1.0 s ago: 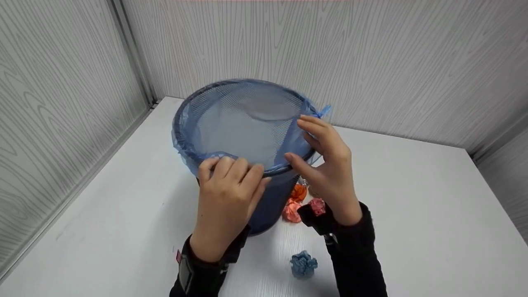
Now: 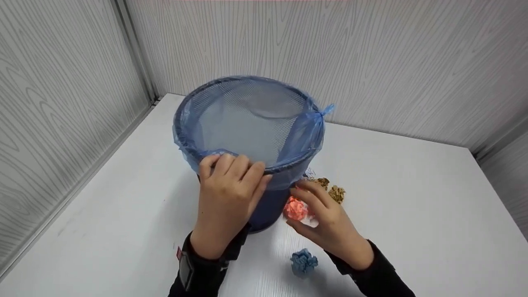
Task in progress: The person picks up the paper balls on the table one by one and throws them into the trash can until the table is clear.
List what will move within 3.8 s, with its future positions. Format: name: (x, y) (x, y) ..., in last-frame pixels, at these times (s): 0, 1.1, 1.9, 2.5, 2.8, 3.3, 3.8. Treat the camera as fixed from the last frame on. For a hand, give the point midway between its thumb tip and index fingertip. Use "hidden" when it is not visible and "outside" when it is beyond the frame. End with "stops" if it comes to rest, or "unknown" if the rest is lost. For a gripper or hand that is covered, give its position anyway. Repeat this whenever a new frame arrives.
light blue paper ball: (303, 262) (301, 261) (308, 227) (319, 197) (323, 178) (300, 138) hidden
right hand: (285, 202) (300, 257) (302, 225) (312, 191) (319, 171) (297, 137) (290, 132)

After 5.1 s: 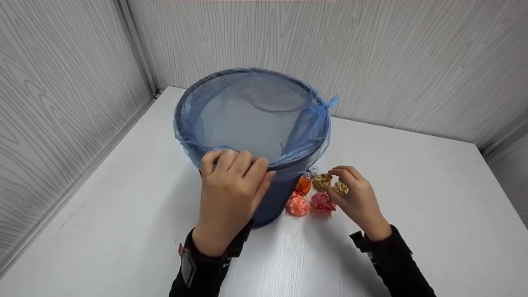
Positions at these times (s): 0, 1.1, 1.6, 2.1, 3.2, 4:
pink paper ball: (323, 205) (320, 206) (323, 197) (354, 165) (329, 139) hidden
right hand: (323, 177) (312, 203) (317, 192) (351, 160) (330, 137) (294, 126)

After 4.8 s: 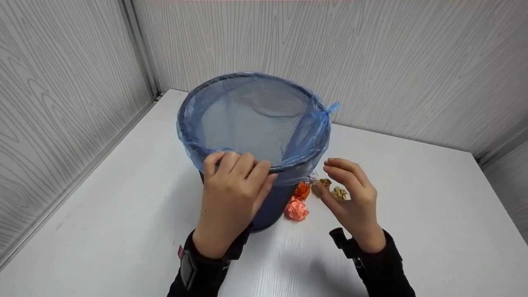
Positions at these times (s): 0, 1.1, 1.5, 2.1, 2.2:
coral paper ball: (296, 210) (297, 212) (297, 211) (323, 182) (331, 175)

